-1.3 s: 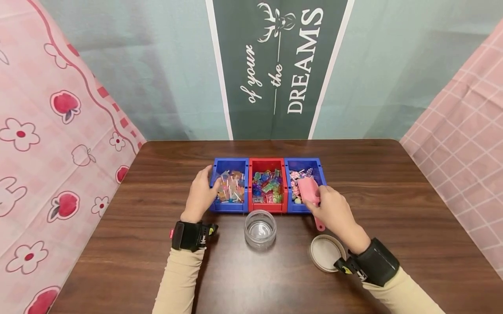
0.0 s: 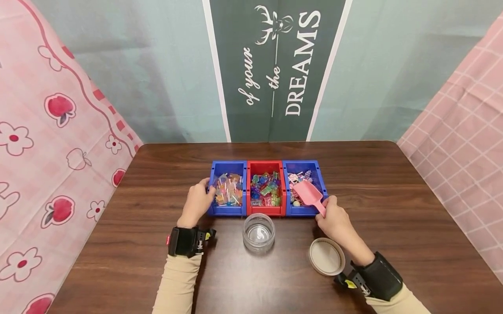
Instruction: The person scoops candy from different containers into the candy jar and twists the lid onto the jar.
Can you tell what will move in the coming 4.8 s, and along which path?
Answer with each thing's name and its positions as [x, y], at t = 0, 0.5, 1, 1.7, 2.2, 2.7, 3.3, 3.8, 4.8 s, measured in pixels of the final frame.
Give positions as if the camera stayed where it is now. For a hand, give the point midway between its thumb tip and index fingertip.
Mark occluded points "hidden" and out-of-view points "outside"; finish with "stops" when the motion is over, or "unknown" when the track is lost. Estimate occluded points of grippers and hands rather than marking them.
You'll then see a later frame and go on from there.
right hand: [329, 214] [329, 209] [329, 208] [332, 202] [330, 194] [325, 187] [319, 188] stops

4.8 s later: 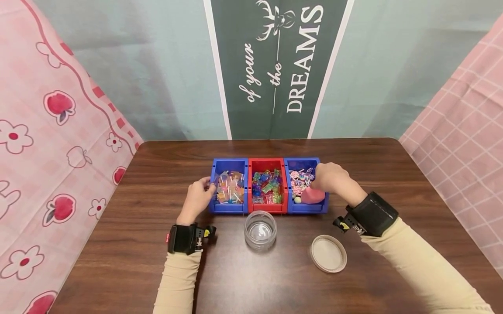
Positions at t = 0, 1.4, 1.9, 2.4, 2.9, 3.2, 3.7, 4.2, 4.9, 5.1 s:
right hand: [322, 187] [331, 198] [330, 195] [331, 201] [326, 201] stops

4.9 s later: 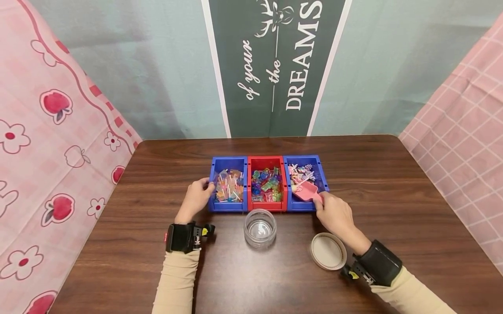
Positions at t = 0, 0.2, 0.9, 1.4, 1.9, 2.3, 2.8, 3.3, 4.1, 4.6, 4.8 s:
pink plastic scoop: [310, 194] [311, 194] [312, 194] [314, 193] [315, 193] [315, 193] [316, 194] [318, 194] [314, 199] [306, 207] [302, 212]
scoopful of swirl lollipops: [298, 186] [297, 185] [298, 183] [298, 182] [299, 182] [298, 182] [300, 183] [300, 183] [295, 188] [284, 196] [280, 204]
right hand: [325, 200] [325, 200] [325, 202] [326, 203] [328, 204] [328, 205] [329, 205] [331, 206] [329, 210] [321, 216] [318, 221]

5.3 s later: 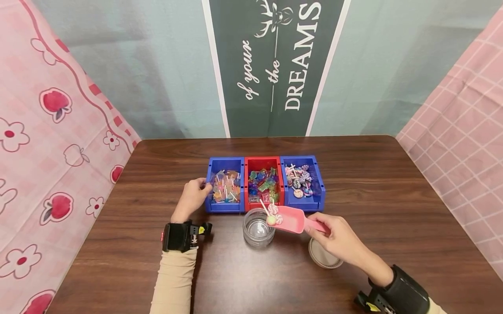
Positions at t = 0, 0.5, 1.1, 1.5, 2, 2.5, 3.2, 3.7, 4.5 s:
pink plastic scoop: [297, 222] [295, 224] [288, 224] [287, 224] [287, 225] [287, 226] [312, 207] [313, 197] [309, 195]
scoopful of swirl lollipops: [273, 215] [271, 221] [265, 224] [253, 226] stops
right hand: [311, 231] [309, 233] [301, 231] [300, 230] [301, 232] [302, 233] [326, 214] [331, 199] [321, 190]

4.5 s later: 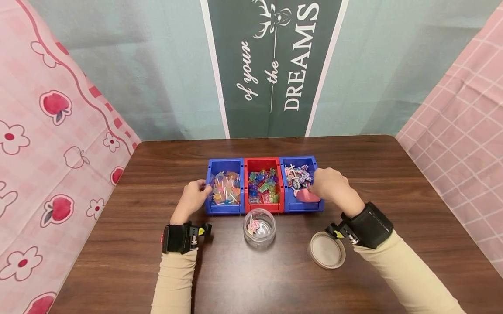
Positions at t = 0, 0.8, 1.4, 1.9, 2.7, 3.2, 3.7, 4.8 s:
right hand: [320, 190] [316, 192] [320, 200] [322, 206] [321, 204] [316, 206] [320, 207] [320, 205]

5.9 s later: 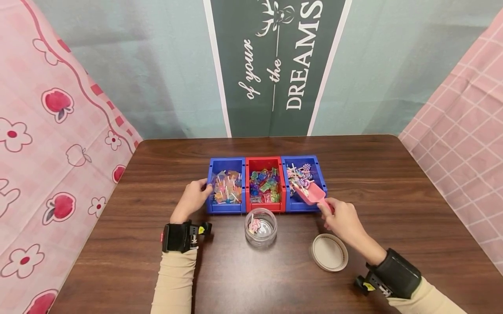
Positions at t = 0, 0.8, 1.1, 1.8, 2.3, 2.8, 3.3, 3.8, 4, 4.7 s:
pink plastic scoop: [315, 196] [314, 202] [309, 206] [300, 224] [297, 225] [297, 225] [296, 224] [294, 222] [291, 221] [288, 216]
scoopful of swirl lollipops: [301, 188] [296, 193] [289, 197] [278, 218] [275, 222] [274, 223] [274, 223] [272, 223] [268, 227] [262, 226]
right hand: [326, 207] [326, 214] [321, 219] [311, 234] [309, 234] [311, 232] [310, 231] [309, 229] [308, 228] [300, 221]

